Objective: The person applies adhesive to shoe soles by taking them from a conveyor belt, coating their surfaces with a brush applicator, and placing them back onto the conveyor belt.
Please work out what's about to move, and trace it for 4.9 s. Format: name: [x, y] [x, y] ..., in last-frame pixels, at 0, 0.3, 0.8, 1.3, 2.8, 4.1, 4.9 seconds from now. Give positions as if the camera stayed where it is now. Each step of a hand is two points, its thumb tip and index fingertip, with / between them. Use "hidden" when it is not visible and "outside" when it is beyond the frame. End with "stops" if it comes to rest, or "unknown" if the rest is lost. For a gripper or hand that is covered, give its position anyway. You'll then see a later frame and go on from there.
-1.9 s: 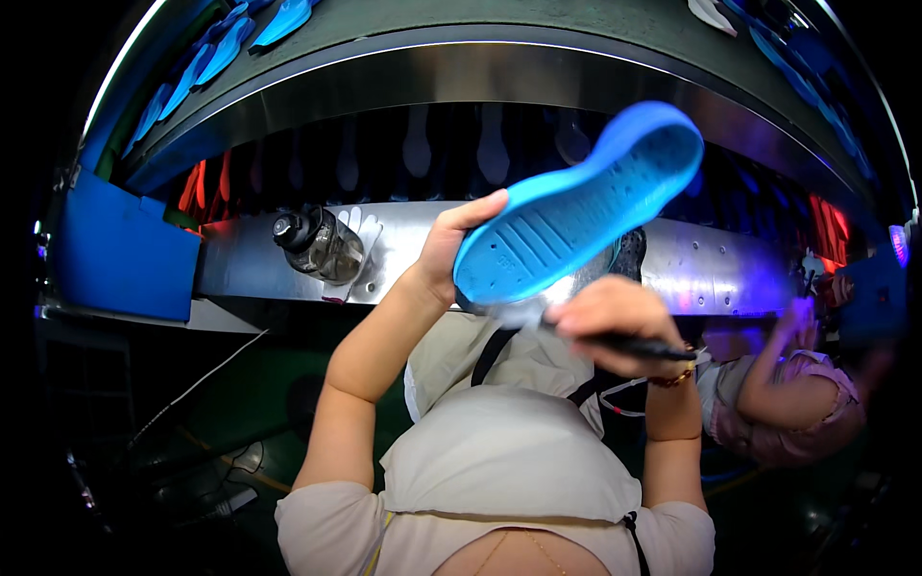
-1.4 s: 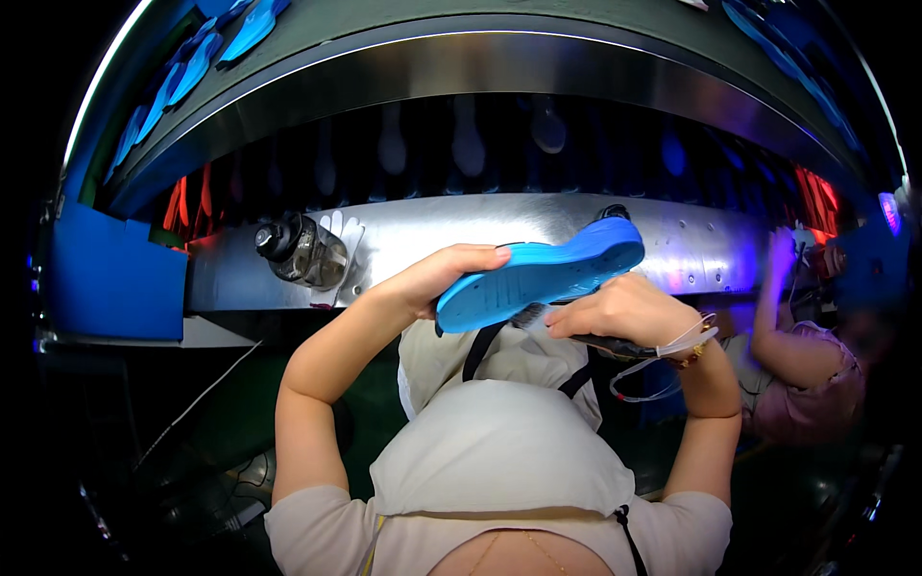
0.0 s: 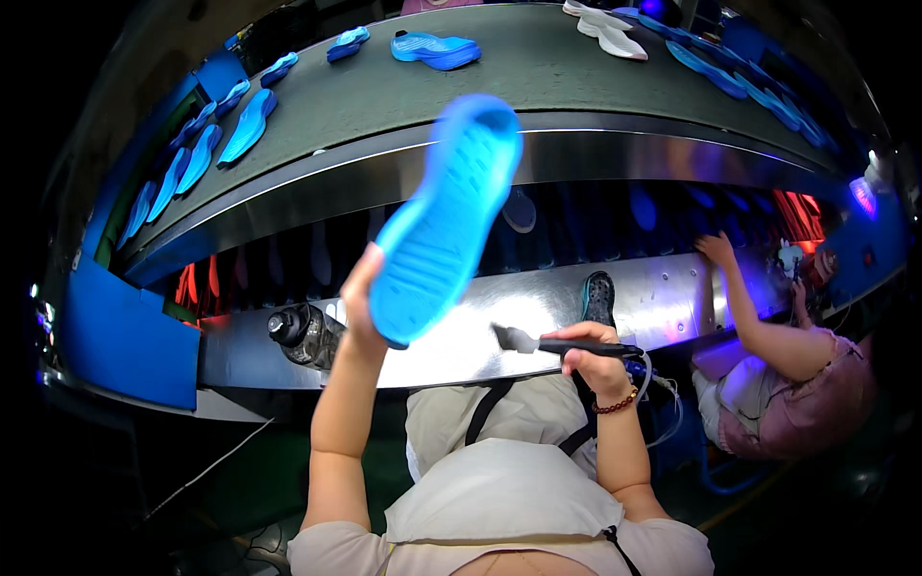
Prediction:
blue shoe sole: [444, 219] [311, 91] [295, 107] stops
blue shoe sole: [435, 50] [435, 50] [435, 50] [420, 55] [421, 207] [492, 339] [462, 306]
black-handled glue brush with tube: [565, 346] [567, 334] [566, 327] [572, 335] [608, 330] [555, 310] [547, 376]
left hand: [369, 243]/[418, 224] [277, 144]/[321, 111] [429, 101]/[411, 100] [451, 83]/[411, 56] [386, 281]/[426, 246] [434, 310]/[511, 307] [389, 296]/[484, 279]
right hand: [559, 357]/[550, 338] [567, 343]/[562, 322] [556, 329]/[547, 316] [558, 331]/[551, 319] [606, 335]/[601, 313] [536, 313]/[529, 298] [533, 391]/[522, 376]

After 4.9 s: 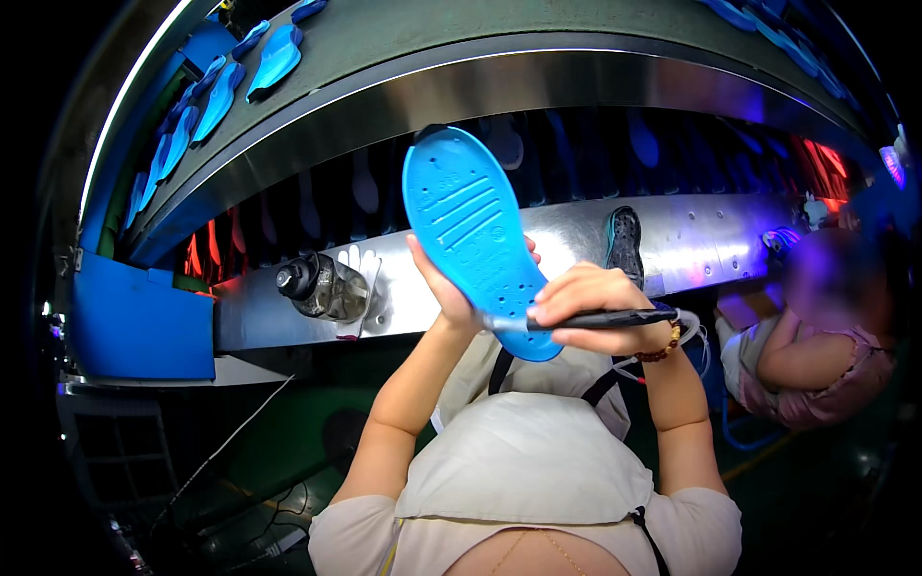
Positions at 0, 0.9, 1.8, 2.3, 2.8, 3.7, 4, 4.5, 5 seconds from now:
blue shoe sole: [480, 242] [486, 178] [544, 298] [516, 268] [508, 273] [509, 264] [526, 267] [526, 265] [508, 249]
black-handled glue brush with tube: [576, 320] [581, 291] [612, 336] [600, 297] [570, 269] [586, 323] [599, 306] [600, 277] [598, 324]
left hand: [399, 237]/[503, 212] [419, 235]/[502, 202] [498, 269]/[528, 286] [439, 248]/[481, 255] [440, 223]/[524, 216] [438, 218]/[523, 201] [454, 219]/[537, 206] [451, 212]/[536, 198] [432, 199]/[521, 186]
right hand: [561, 335]/[549, 319] [582, 303]/[564, 280] [597, 349]/[575, 340] [594, 315]/[580, 299] [549, 282]/[542, 264] [569, 329]/[556, 311] [587, 323]/[572, 306] [593, 301]/[579, 282] [597, 331]/[582, 317]

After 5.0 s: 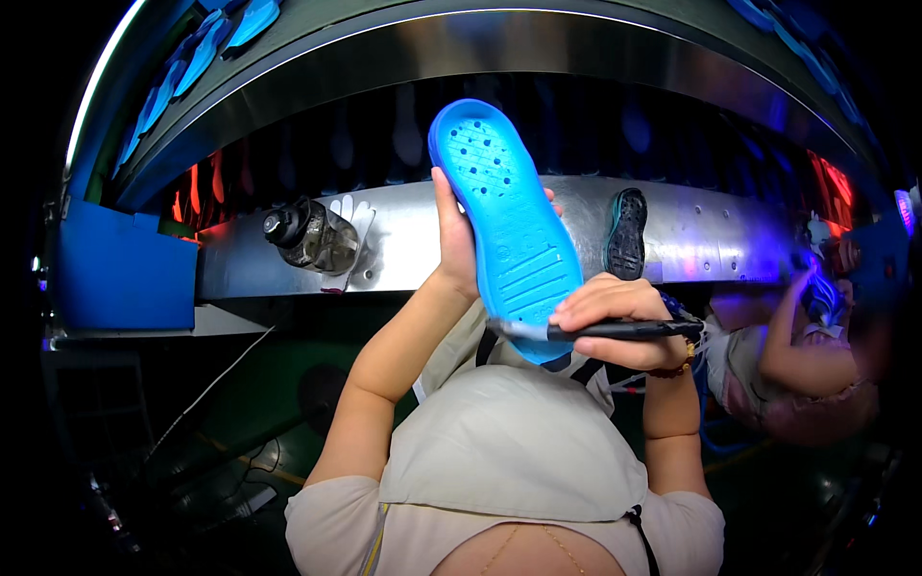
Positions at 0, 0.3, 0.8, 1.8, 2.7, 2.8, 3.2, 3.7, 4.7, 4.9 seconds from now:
blue shoe sole: [507, 232] [495, 215] [513, 167] [531, 157] [547, 268] [542, 263] [530, 258] [533, 230] outside outside
black-handled glue brush with tube: [591, 331] [596, 318] [576, 284] [575, 300] [593, 334] [610, 317] [612, 289] [625, 224] [628, 239] [619, 243]
left hand: [430, 170]/[530, 165] [419, 160]/[518, 153] [449, 197]/[522, 178] [455, 180]/[516, 172] [519, 230]/[532, 252] [506, 223]/[526, 248] [494, 229]/[511, 244] [485, 218]/[528, 226] [473, 5]/outside outside
right hand: [589, 338]/[575, 322] [591, 327]/[577, 306] [571, 290]/[562, 268] [566, 306]/[556, 288] [588, 333]/[567, 326] [597, 316]/[575, 308] [603, 301]/[589, 285] [616, 219]/[606, 209] [641, 239]/[633, 230] [633, 240]/[625, 232]

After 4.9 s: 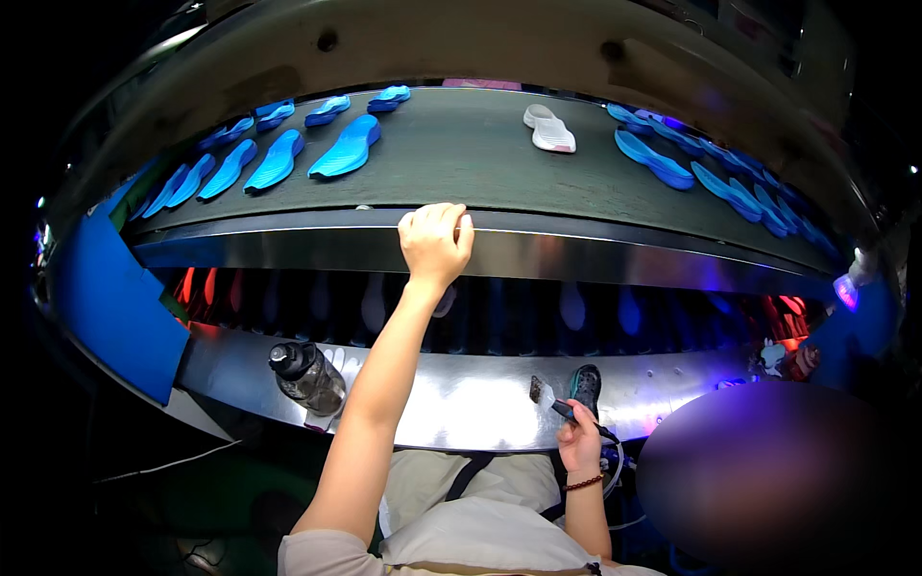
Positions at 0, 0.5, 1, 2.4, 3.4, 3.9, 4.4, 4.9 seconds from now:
left hand: [466, 218]/[460, 210] [466, 218]/[462, 208] [467, 219]/[462, 209] [477, 220]/[470, 208] [487, 219]/[477, 207] [499, 214]/[486, 205] [500, 211]/[486, 206] [506, 206]/[492, 202]
right hand: [579, 408]/[572, 402] [596, 409]/[589, 405] [597, 411]/[589, 406] [600, 411]/[592, 405] [611, 416]/[600, 401] [583, 376]/[571, 366] [552, 368]/[541, 360] [512, 360]/[502, 353]

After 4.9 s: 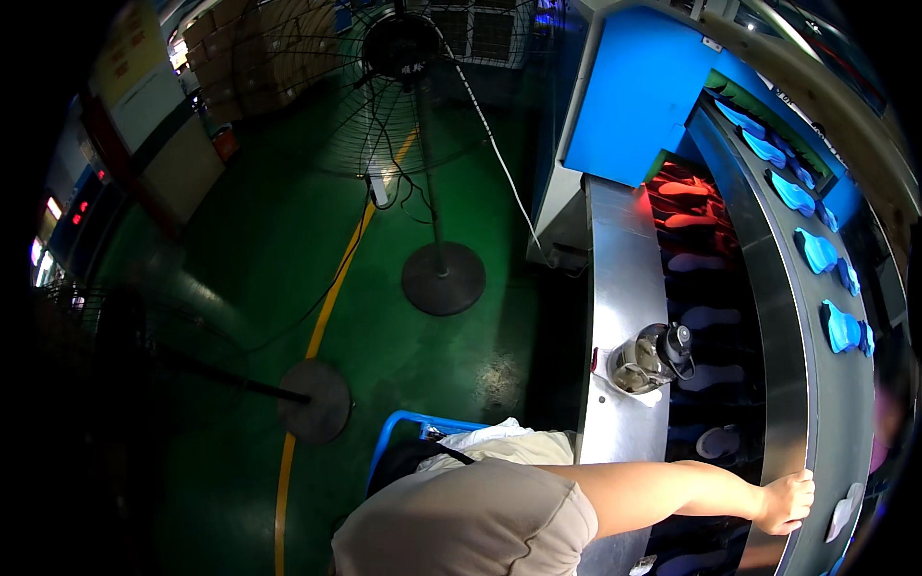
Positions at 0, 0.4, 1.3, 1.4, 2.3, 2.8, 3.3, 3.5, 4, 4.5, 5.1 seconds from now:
white shoe sole with pink tip: [841, 517] [841, 517] [841, 517] [841, 517] [841, 517] [841, 517] [849, 497] [847, 496] [794, 545] [628, 560] [624, 566]
left hand: [792, 524]/[796, 511] [786, 533]/[791, 521] [786, 515]/[797, 506] [786, 510]/[797, 502] [789, 512]/[799, 503] [818, 526]/[836, 508] [820, 517]/[834, 508] [821, 509]/[825, 507] [753, 533]/[772, 522] [665, 528]/[658, 558] [673, 510]/[662, 561]
right hand: [650, 543]/[655, 532] [642, 559]/[649, 548] outside outside outside outside outside outside outside outside outside

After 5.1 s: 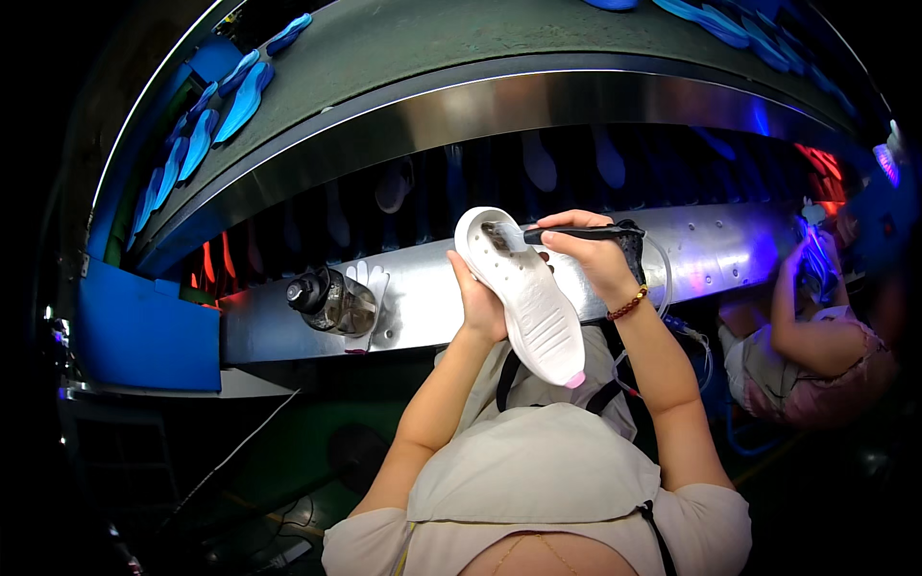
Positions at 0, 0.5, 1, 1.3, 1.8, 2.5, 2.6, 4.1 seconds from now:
white shoe sole with pink tip: [521, 295] [473, 277] [507, 295] [493, 275] [473, 257] [510, 192] [511, 189] [569, 292]
black-handled glue brush with tube: [562, 233] [570, 336] [585, 289] [591, 287] [616, 323] [580, 326] [584, 333] [662, 306]
left hand: [449, 252]/[522, 233] [398, 250]/[460, 220] [417, 252]/[500, 223] [385, 265]/[464, 212] [353, 250]/[437, 185] [446, 243]/[527, 207] [446, 241]/[526, 206] [542, 266]/[556, 287]
right hand: [546, 237]/[537, 226] [554, 341]/[546, 330] [561, 307]/[553, 293] [571, 298]/[564, 284] [603, 344]/[593, 328] [573, 344]/[565, 323] [577, 343]/[570, 321] [637, 325]/[616, 317]

